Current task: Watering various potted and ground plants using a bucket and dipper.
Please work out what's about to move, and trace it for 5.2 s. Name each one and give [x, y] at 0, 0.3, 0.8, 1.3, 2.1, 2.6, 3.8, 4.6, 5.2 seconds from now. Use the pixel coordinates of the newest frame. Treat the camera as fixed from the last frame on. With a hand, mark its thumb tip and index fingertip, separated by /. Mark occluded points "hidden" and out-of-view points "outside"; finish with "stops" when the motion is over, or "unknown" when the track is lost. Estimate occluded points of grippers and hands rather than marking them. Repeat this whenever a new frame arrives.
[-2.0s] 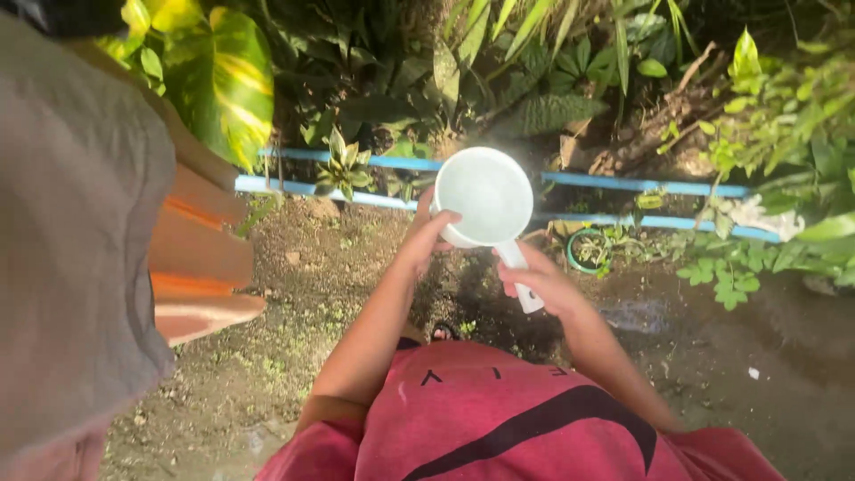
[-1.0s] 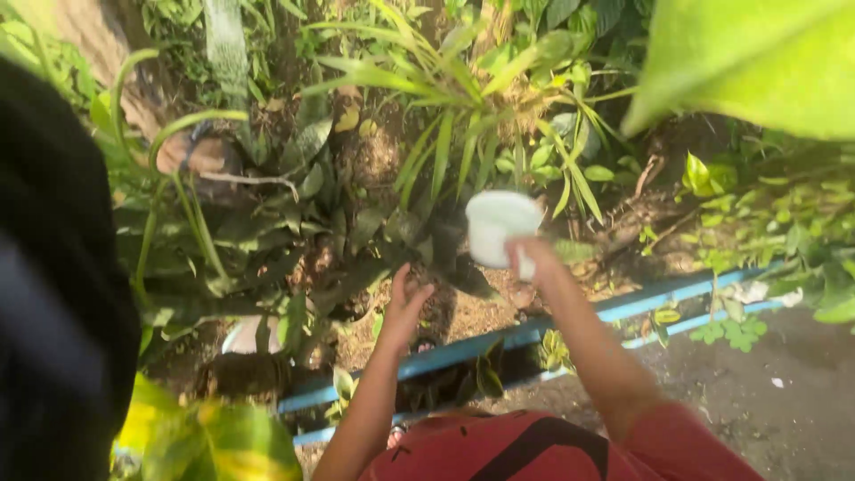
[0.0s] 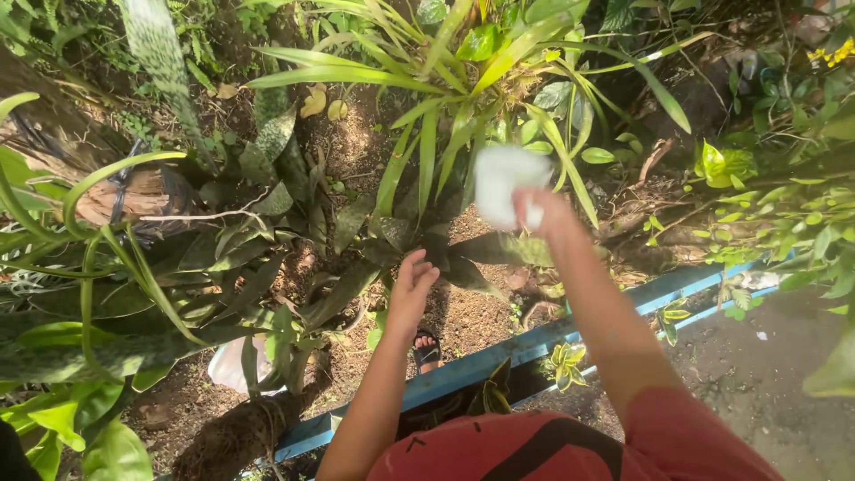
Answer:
white plastic water dipper: [510, 184] [521, 143] [486, 286] [490, 169] [496, 217] [628, 399] outside outside outside
left hand: [434, 272]/[423, 253] [436, 272]/[426, 253] [435, 272]/[425, 254] [430, 277]/[420, 260] [440, 312]/[432, 291] [534, 411]/[528, 381] outside outside outside
right hand: [519, 189]/[517, 193] [524, 156]/[524, 157] [509, 261]/[500, 262] [510, 163]/[507, 159] [526, 239]/[511, 225] [610, 473]/[607, 436] outside outside outside

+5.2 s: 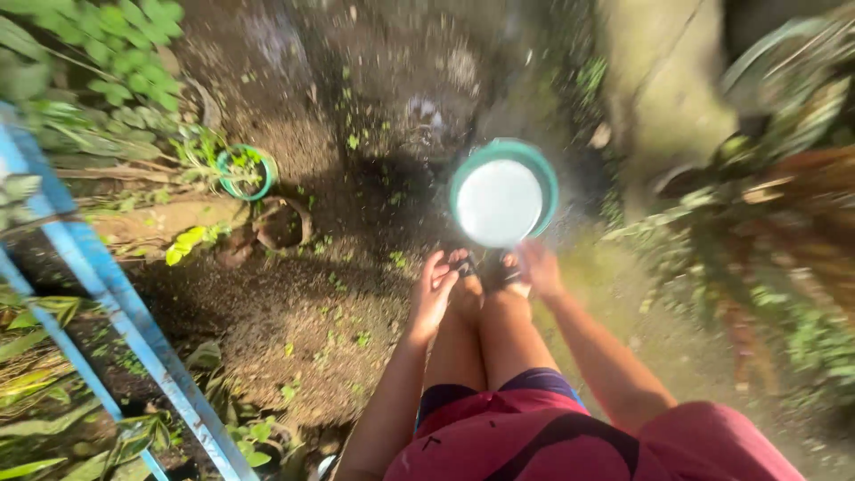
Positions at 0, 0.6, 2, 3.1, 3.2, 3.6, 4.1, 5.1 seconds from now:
white plastic water dipper: [498, 204] [337, 382] outside outside outside outside outside outside
left hand: [455, 273]/[443, 251] [334, 431]/[300, 382] outside outside outside outside outside outside
right hand: [521, 243]/[515, 249] [417, 461]/[402, 411] outside outside outside outside outside outside

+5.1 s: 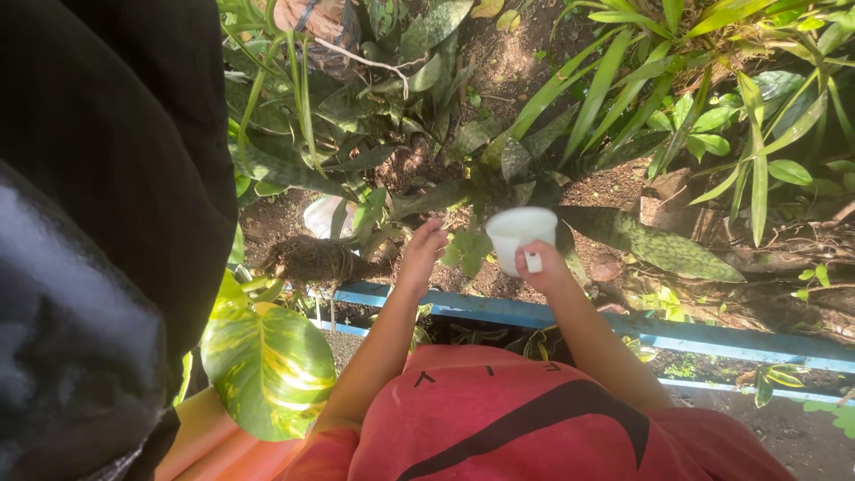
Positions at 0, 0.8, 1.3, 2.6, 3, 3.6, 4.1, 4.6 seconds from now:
white plastic water dipper: [521, 239] [521, 183] [495, 157] outside outside outside outside outside
left hand: [442, 233]/[443, 221] [441, 233]/[443, 221] [444, 225]/[446, 212] outside outside outside outside outside
right hand: [526, 246]/[525, 244] [533, 214]/[528, 206] [470, 189]/[477, 182] outside outside outside outside outside

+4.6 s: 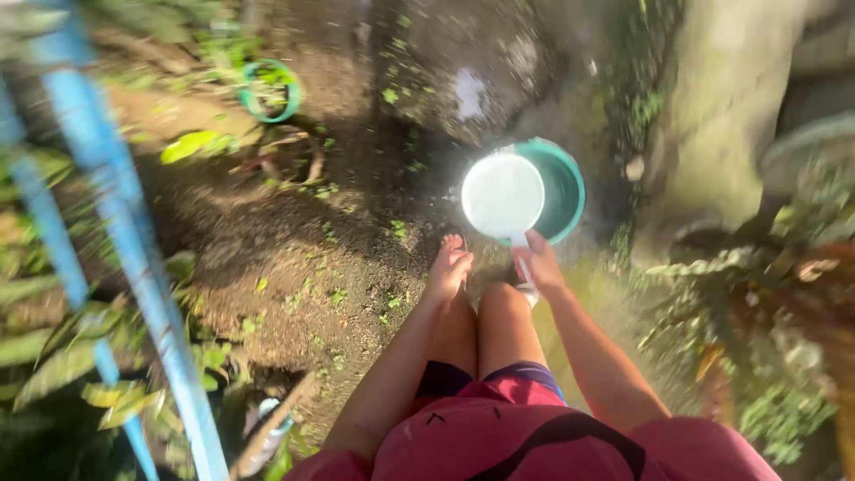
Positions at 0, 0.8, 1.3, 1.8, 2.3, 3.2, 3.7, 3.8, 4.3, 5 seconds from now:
white plastic water dipper: [504, 198] [284, 337] [191, 199] outside outside outside outside outside outside outside
left hand: [469, 256]/[461, 239] [290, 381]/[288, 342] [196, 252]/[212, 214] outside outside outside outside outside outside outside
right hand: [516, 247]/[512, 236] [350, 384]/[345, 359] [264, 264]/[262, 246] outside outside outside outside outside outside outside

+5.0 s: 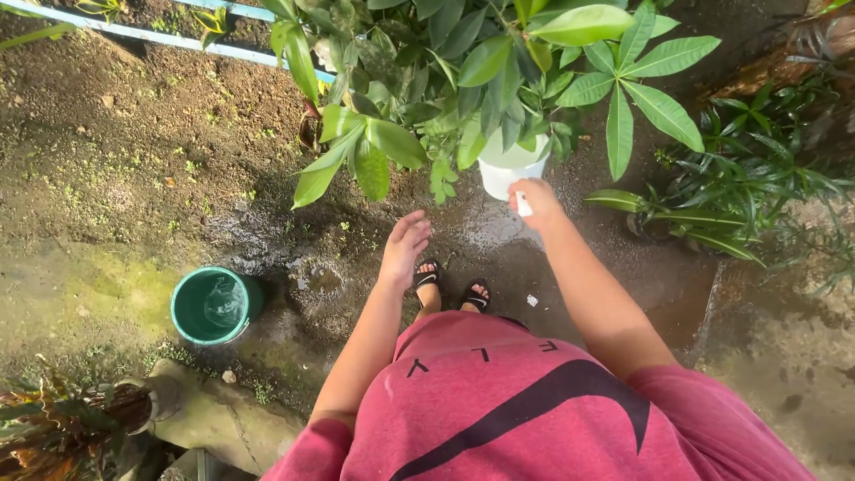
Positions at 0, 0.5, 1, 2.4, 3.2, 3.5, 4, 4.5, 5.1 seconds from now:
white plastic water dipper: [513, 166] [505, 208] [506, 179] [483, 250] [465, 199] [384, 227] [230, 292] [129, 335] [181, 304]
left hand: [418, 226]/[422, 213] [408, 228]/[413, 215] [407, 229]/[410, 217] [387, 284]/[387, 268] [381, 284]/[381, 270] [344, 296]/[346, 282] [186, 366]/[192, 351] [122, 411]/[132, 399] [170, 354]/[174, 351]
right hand: [511, 187]/[510, 187] [505, 214]/[506, 212] [503, 198]/[505, 198] [487, 256]/[488, 251] [461, 219]/[457, 214] [421, 268]/[412, 252] [263, 304]/[268, 301] [164, 338]/[171, 331] [205, 306]/[200, 297]

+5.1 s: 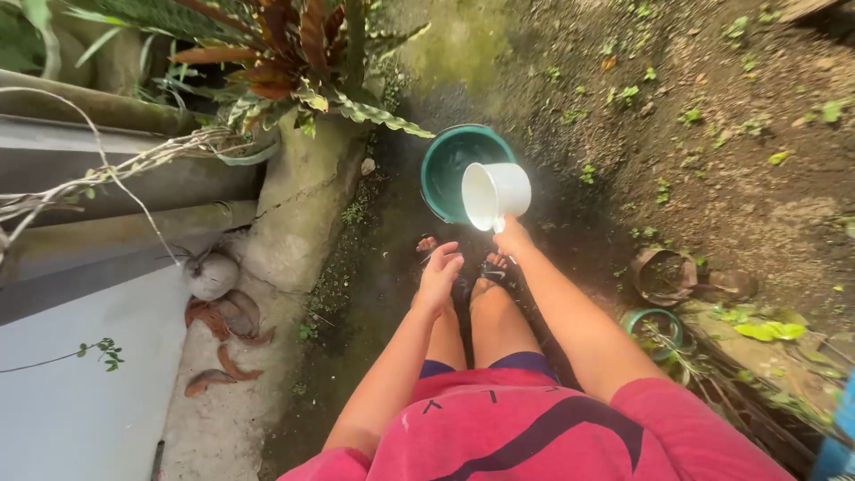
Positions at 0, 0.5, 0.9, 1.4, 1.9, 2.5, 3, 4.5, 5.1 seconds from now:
white plastic water dipper: [496, 196] [480, 178] [459, 181] [457, 189] [441, 182] outside outside outside outside
left hand: [459, 260]/[456, 245] [443, 235]/[442, 222] [434, 234]/[433, 221] [435, 260]/[432, 245] [388, 242]/[387, 226] outside outside outside outside
right hand: [497, 238]/[503, 219] [476, 202]/[482, 198] [457, 204]/[464, 198] [474, 231]/[476, 228] [478, 260]/[478, 251] [261, 44]/[273, 5] outside outside outside

